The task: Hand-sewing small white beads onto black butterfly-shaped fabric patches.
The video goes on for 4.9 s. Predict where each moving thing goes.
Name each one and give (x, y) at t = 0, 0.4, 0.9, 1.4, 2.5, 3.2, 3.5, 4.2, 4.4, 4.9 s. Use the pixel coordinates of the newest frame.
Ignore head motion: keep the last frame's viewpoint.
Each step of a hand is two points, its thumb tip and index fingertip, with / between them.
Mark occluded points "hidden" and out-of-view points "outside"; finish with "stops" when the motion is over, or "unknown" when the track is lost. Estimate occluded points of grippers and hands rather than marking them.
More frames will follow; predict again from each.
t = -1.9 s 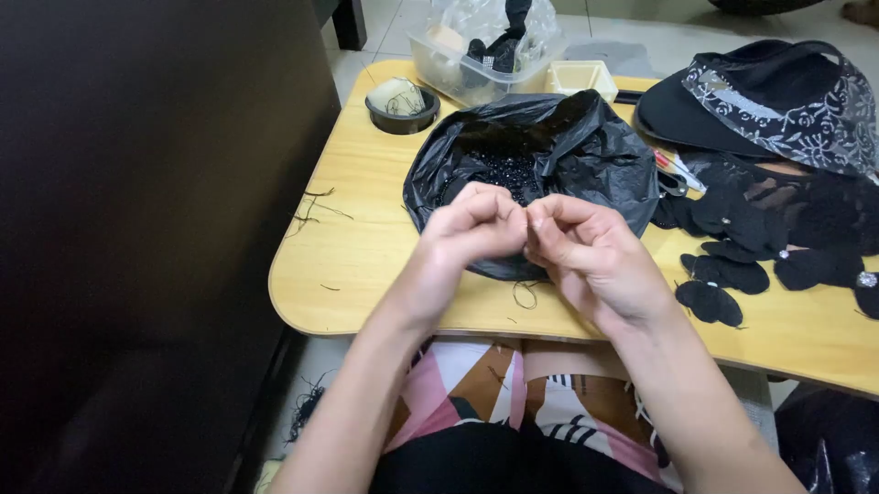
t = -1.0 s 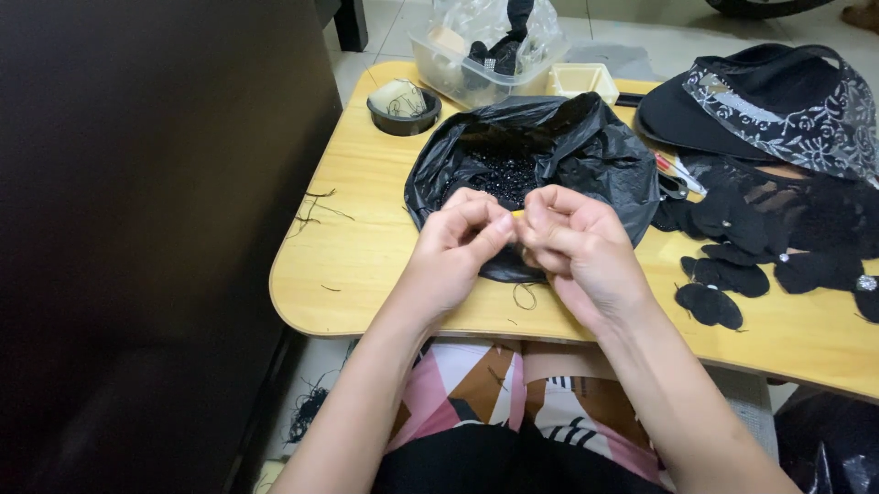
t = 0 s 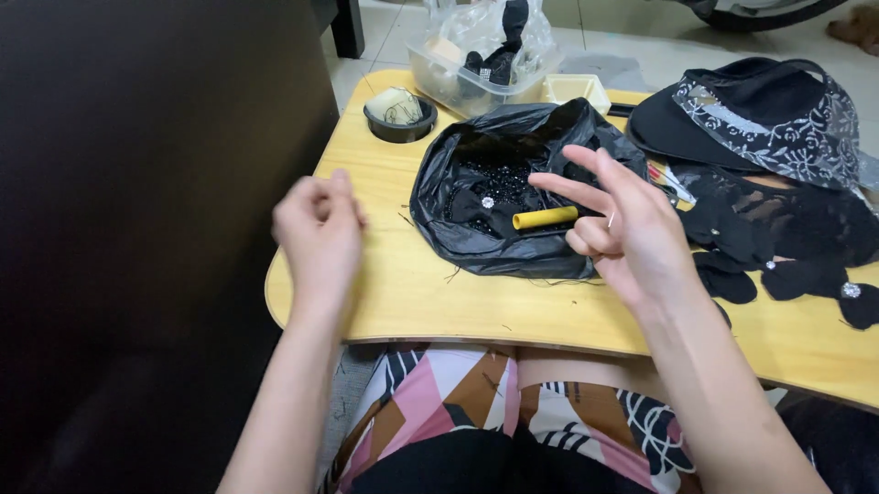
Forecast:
black sewing thread: (453, 236) (403, 248) (419, 255) (514, 230) (531, 191) (482, 186) (482, 182) (481, 192) (481, 190) (522, 235)
left hand: (345, 170)/(355, 199) (505, 182)/(515, 154) (564, 231)/(551, 266) (495, 195)/(501, 230) (363, 198)/(368, 215) (273, 173)/(280, 192) (253, 168)/(257, 185) (247, 170)/(247, 183) (252, 168)/(252, 182) (364, 197)/(372, 179)
right hand: (597, 155)/(567, 147) (635, 135)/(579, 144) (602, 186)/(593, 161) (535, 212)/(513, 233) (723, 148)/(703, 174) (724, 157)/(702, 179) (733, 165)/(713, 183) (753, 181)/(739, 203) (749, 182)/(734, 203) (735, 184)/(725, 213)

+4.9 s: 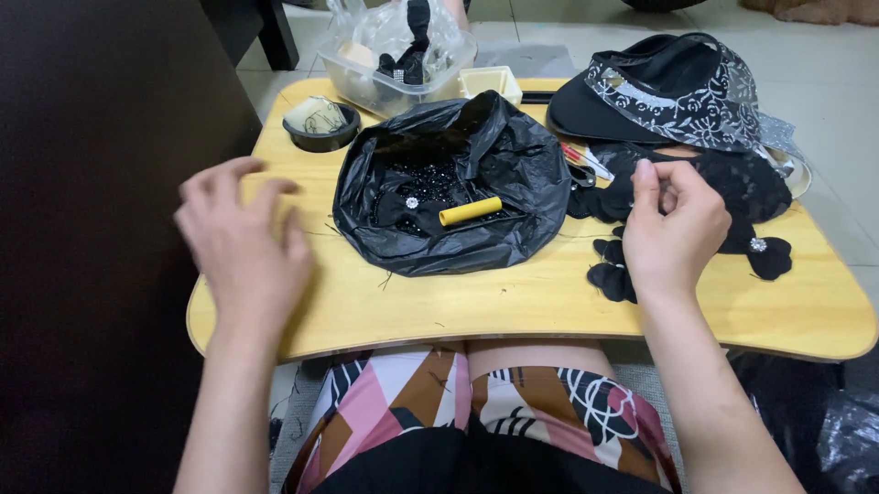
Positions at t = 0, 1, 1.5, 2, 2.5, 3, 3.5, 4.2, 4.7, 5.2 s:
black sewing thread: (453, 233) (304, 240) (398, 235) (397, 221) (404, 211) (401, 201) (387, 207) (380, 209) (370, 211) (365, 214)
left hand: (286, 215)/(292, 195) (414, 217)/(414, 229) (395, 236)/(397, 243) (357, 223)/(363, 239) (352, 217)/(361, 237) (303, 208)/(336, 226) (248, 215)/(274, 225) (267, 221)/(275, 204) (247, 222)/(247, 196) (232, 227)/(238, 217)
right hand: (646, 161)/(641, 189) (471, 173)/(454, 147) (403, 236)/(398, 237) (439, 221)/(428, 214) (450, 196)/(445, 194) (484, 181)/(483, 183) (490, 182)/(485, 185) (484, 196)/(481, 204) (483, 200)/(479, 210) (484, 203)/(480, 214)

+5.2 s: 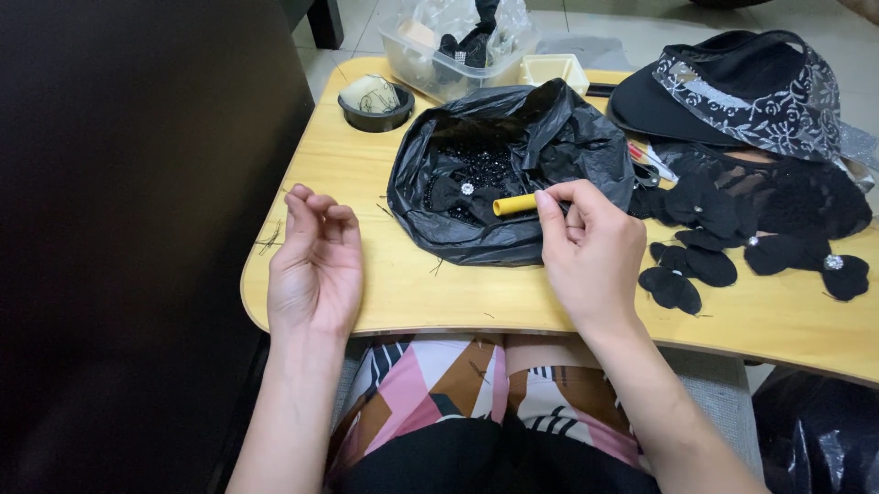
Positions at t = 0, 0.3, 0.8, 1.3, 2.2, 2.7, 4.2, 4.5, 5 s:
black sewing thread: (423, 196) (452, 190) (426, 208) (426, 208) (435, 206) (458, 215) (479, 214) (479, 216) (470, 267)
sewing needle: hidden hidden (425, 210) hidden hidden (457, 214) hidden hidden (475, 214)
left hand: (291, 199)/(297, 190) (339, 200)/(321, 202) (414, 217)/(371, 212) (436, 213)/(412, 196) (448, 211)/(408, 200) (455, 221)/(414, 209) (484, 210)/(494, 213) (481, 222)/(481, 215) (467, 219)/(470, 213)
right hand: (547, 195)/(541, 205) (564, 176)/(564, 183) (431, 201)/(432, 192) (428, 193)/(425, 182) (436, 198)/(434, 186) (459, 209)/(465, 198) (491, 201)/(486, 206) (489, 200)/(484, 202) (484, 205)/(482, 193)

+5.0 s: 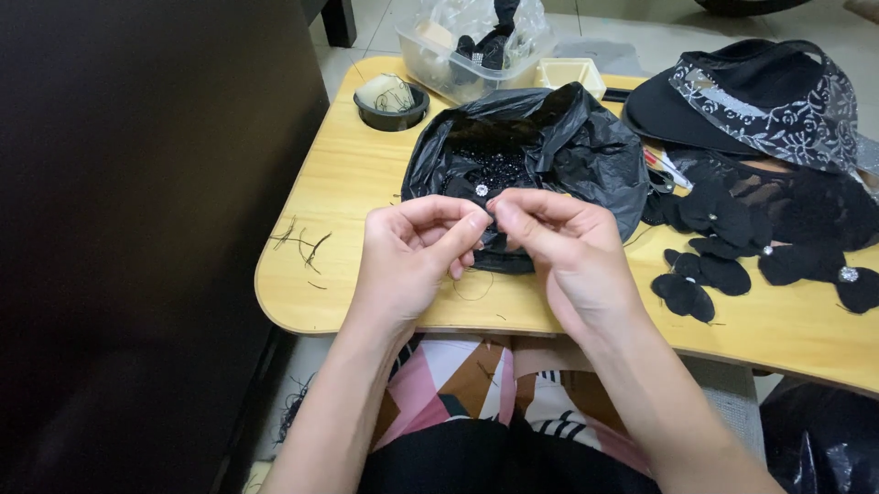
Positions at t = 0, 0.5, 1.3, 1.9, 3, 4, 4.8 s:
black sewing thread: (483, 268) (484, 267) (471, 221) (456, 198) (484, 201) (519, 209) (539, 193)
sewing needle: (490, 215) (491, 210) (551, 224) (597, 235) (722, 220) hidden hidden
left hand: (481, 220)/(484, 214) (488, 218)/(493, 212) (472, 186)/(475, 182) (300, 165)/(301, 157) (272, 175)/(257, 166) (260, 179)/(246, 173) (268, 156)/(265, 163)
right hand: (500, 206)/(497, 195) (495, 207)/(495, 201) (468, 238)/(467, 195) (599, 221)/(591, 232) (735, 205)/(729, 205) (848, 192)/(843, 211) outside/(868, 210)

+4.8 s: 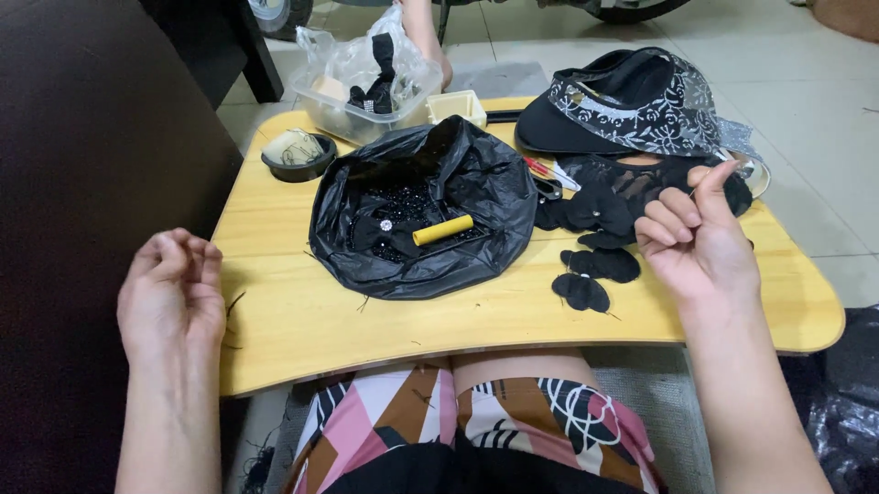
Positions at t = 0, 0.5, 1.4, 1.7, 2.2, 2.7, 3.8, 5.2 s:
black sewing thread: (433, 224) (441, 220) (424, 251) (452, 287) (462, 298) (455, 302) (464, 302) (433, 254)
sewing needle: hidden hidden (462, 236) (420, 246) (421, 252) (423, 258) (443, 256) (523, 211)
left hand: (172, 230)/(170, 237) (231, 215)/(235, 221) (367, 236)/(373, 236) (402, 246)/(411, 248) (412, 246)/(422, 251) (390, 241)/(400, 259) (423, 262)/(426, 276) (342, 278)/(345, 280)
right hand: (730, 158)/(708, 193) (638, 185)/(640, 188) (466, 233)/(465, 224) (425, 252)/(422, 223) (413, 251)/(415, 231) (441, 252)/(429, 256) (460, 249)/(451, 253) (526, 204)/(526, 193)

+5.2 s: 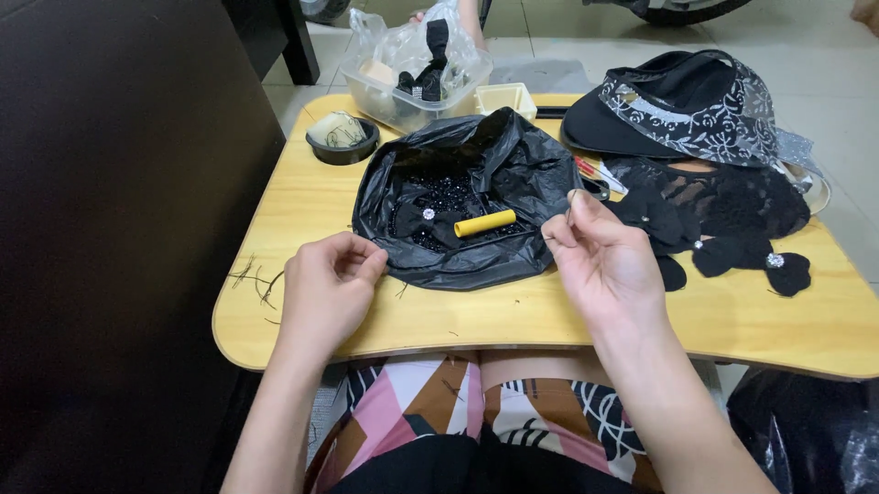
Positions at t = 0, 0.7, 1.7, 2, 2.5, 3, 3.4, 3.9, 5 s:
black sewing thread: (474, 243) (487, 257) (491, 277) (478, 223) (470, 234) (411, 242) (406, 258) (442, 245) (440, 240)
sewing needle: (569, 206) (481, 227) hidden hidden hidden hidden hidden hidden (312, 245)
left hand: (381, 260)/(383, 262) (489, 237)/(484, 222) (483, 248)/(483, 249) (366, 262)/(363, 263) (238, 265)/(228, 267) (347, 233)/(346, 233) (395, 239)/(394, 243) (423, 234)/(440, 225) (293, 237)/(298, 232)
right hand: (574, 199)/(573, 188) (489, 238)/(488, 233) (517, 201)/(516, 204) (631, 151)/(614, 171) (750, 152)/(729, 171) (467, 203)/(469, 195) (426, 230)/(417, 231) (450, 224)/(445, 233) (517, 196)/(523, 206)

